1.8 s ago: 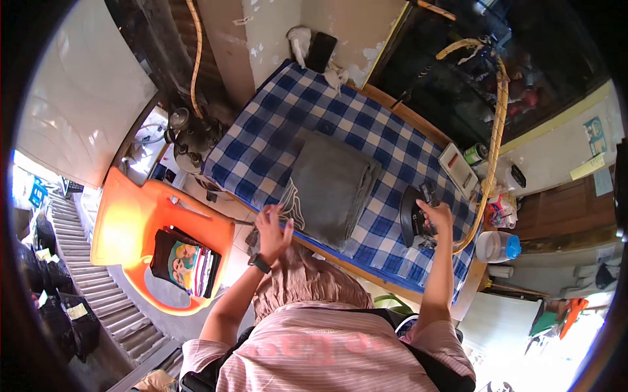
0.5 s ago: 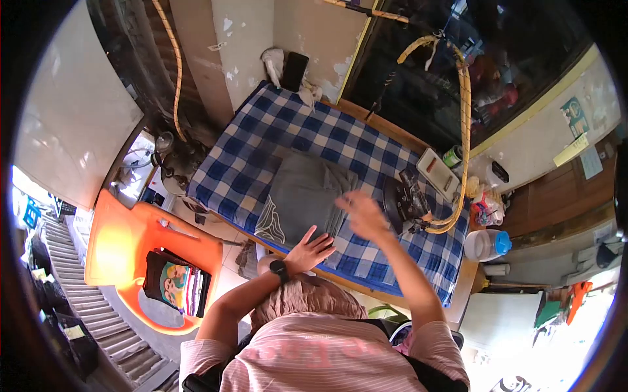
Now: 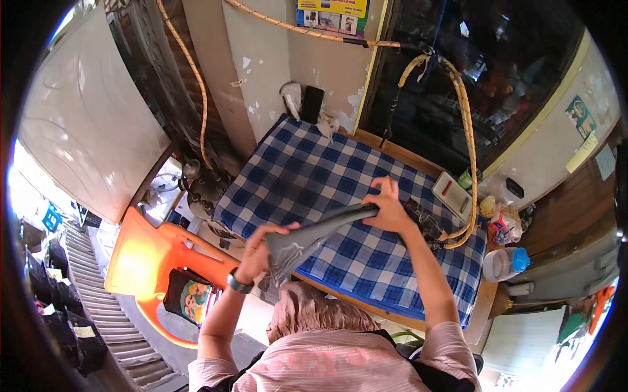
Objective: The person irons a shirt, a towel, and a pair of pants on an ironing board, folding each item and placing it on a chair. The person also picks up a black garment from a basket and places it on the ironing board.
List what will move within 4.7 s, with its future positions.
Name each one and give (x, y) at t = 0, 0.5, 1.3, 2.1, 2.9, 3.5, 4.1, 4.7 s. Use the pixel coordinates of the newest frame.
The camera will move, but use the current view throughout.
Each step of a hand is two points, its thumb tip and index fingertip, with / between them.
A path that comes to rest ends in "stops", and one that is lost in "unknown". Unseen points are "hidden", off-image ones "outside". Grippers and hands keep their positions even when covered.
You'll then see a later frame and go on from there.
black steam iron: (424, 223) (424, 223) (295, 251) (413, 238) (426, 243) stops
gray shirt with white line print: (312, 238) (329, 236) (329, 236) (329, 236) (325, 235) (176, 290) (189, 297) (184, 298)
left hand: (276, 241)/(284, 229) (265, 214)/(264, 211) (287, 196)/(284, 197) (276, 251)/(276, 252) (283, 217)/(285, 213) (160, 314)/(162, 305) (200, 325)/(198, 325) (204, 325)/(205, 327)
right hand: (367, 214)/(368, 202) (410, 215)/(420, 192) (292, 266)/(300, 249) (415, 216)/(433, 212) (297, 262)/(299, 265) (161, 273)/(166, 266) (207, 288)/(210, 287) (292, 299)/(295, 294)

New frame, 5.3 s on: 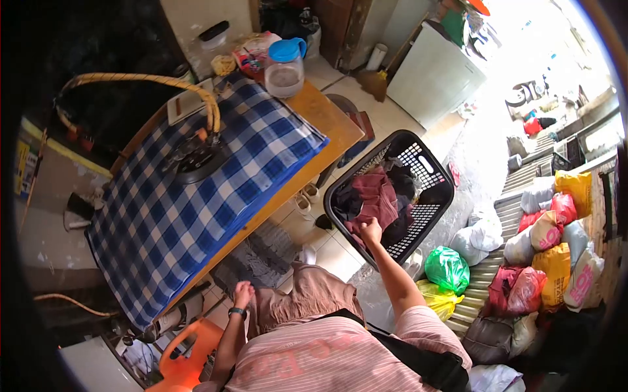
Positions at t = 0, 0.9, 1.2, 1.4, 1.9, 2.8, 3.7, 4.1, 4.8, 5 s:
pink towel: (374, 197) (374, 197) (374, 197) (371, 198) (348, 208) (170, 176) (134, 244) (164, 234) (150, 235) (144, 235)
small black garment: (401, 182) (388, 186) (420, 176) (407, 175) (407, 175) hidden hidden hidden hidden hidden
left hand: (246, 278)/(249, 279) (257, 278)/(256, 277) (259, 277)/(259, 277) (260, 279)/(259, 277) (313, 233)/(322, 215) (106, 169)/(90, 152) (120, 316)/(116, 300) (131, 253)/(130, 251) (134, 239)/(140, 238) (138, 240)/(138, 235)
right hand: (363, 219)/(370, 217) (406, 189)/(400, 189) (430, 187)/(435, 189) (384, 213)/(393, 212) (320, 224)/(320, 221) (389, 164)/(397, 158) (386, 154)/(399, 152) (184, 242)/(176, 238) (143, 230)/(138, 227) (129, 231)/(126, 229)

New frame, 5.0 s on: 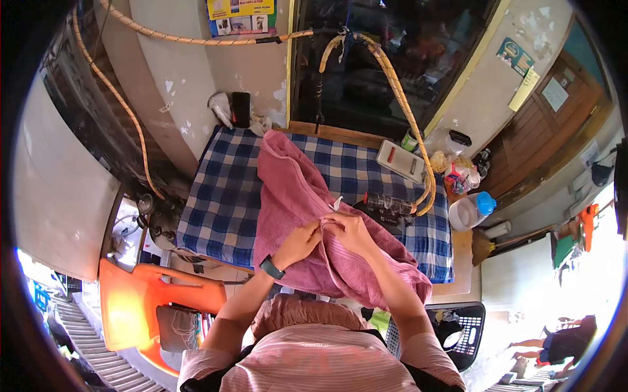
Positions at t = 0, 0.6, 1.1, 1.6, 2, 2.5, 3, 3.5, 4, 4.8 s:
pink towel: (319, 227) (442, 204) (325, 124) (293, 83) (268, 198) (282, 190) (299, 162) (296, 100) (319, 123) (306, 213)
left hand: (320, 231)/(320, 224) (291, 226)/(292, 216) unknown
right hand: (329, 221)/(326, 216) (582, 112)/(580, 105) (596, 164)/(600, 154) (511, 61)/(502, 57) (455, 233)/(449, 227) (306, 258)/(295, 254) (381, 122)/(372, 111) outside (450, 0)/outside (347, 300)/(347, 293)

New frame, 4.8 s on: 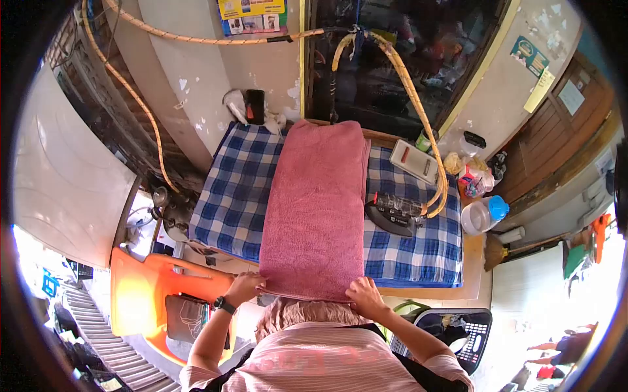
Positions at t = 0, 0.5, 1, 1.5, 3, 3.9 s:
black steam iron: (394, 214) (394, 214) (392, 212) (347, 205) (403, 210) (403, 210)
pink towel: (317, 211) (317, 207) (317, 207) (317, 207) (320, 204) (325, 182)
left hand: (264, 288)/(263, 282) (347, 278)/(357, 277) (352, 297)/(362, 290) (274, 256)/(262, 255) (265, 242)/(273, 230) (278, 218)/(263, 197)
right hand: (352, 299)/(352, 292) (359, 239)/(367, 230) (399, 208)/(399, 193) (353, 205)/(356, 189) (357, 276)/(346, 260) (358, 246)/(359, 227)

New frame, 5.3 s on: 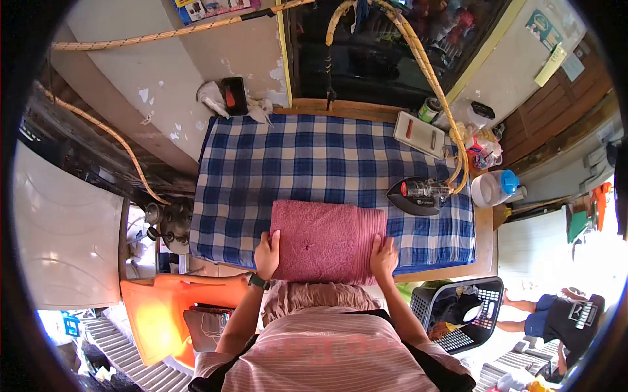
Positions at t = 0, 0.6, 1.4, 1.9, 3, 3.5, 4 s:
black steam iron: (417, 196) (408, 190) (310, 267) (407, 216) (316, 221) (338, 191) (411, 187)
pink towel: (327, 241) (320, 239) (320, 239) (331, 244) (302, 235) stops
left hand: (279, 232)/(270, 233) (263, 253)/(251, 247) (237, 225)/(238, 222) (296, 218)/(294, 209) (310, 315)/(311, 302) outside (267, 208)/(256, 203)
right hand: (379, 233)/(388, 233) (409, 187)/(414, 180) (302, 273)/(301, 253) (408, 205)/(419, 204) (317, 229)/(325, 206) (335, 178)/(347, 176) (387, 194)/(401, 189)

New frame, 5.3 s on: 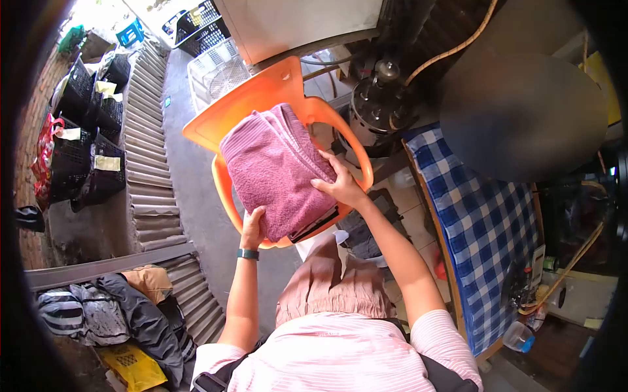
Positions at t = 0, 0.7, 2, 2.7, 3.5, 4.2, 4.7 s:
pink towel: (278, 171) (287, 184) hidden hidden (329, 200) stops
dark gray long garment: hidden hidden (407, 359) (442, 391) (501, 261) (495, 240) (498, 241)
left hand: (266, 206)/(265, 193) (288, 195)/(272, 183) (425, 329)/(427, 325) (433, 382)/(436, 376) (479, 202)/(486, 212) (470, 212)/(472, 213) (479, 192)/(480, 198)
right hand: (315, 178)/(321, 151) (384, 289)/(386, 288) (406, 366)/(403, 365) outside (526, 342)/(535, 335) unknown

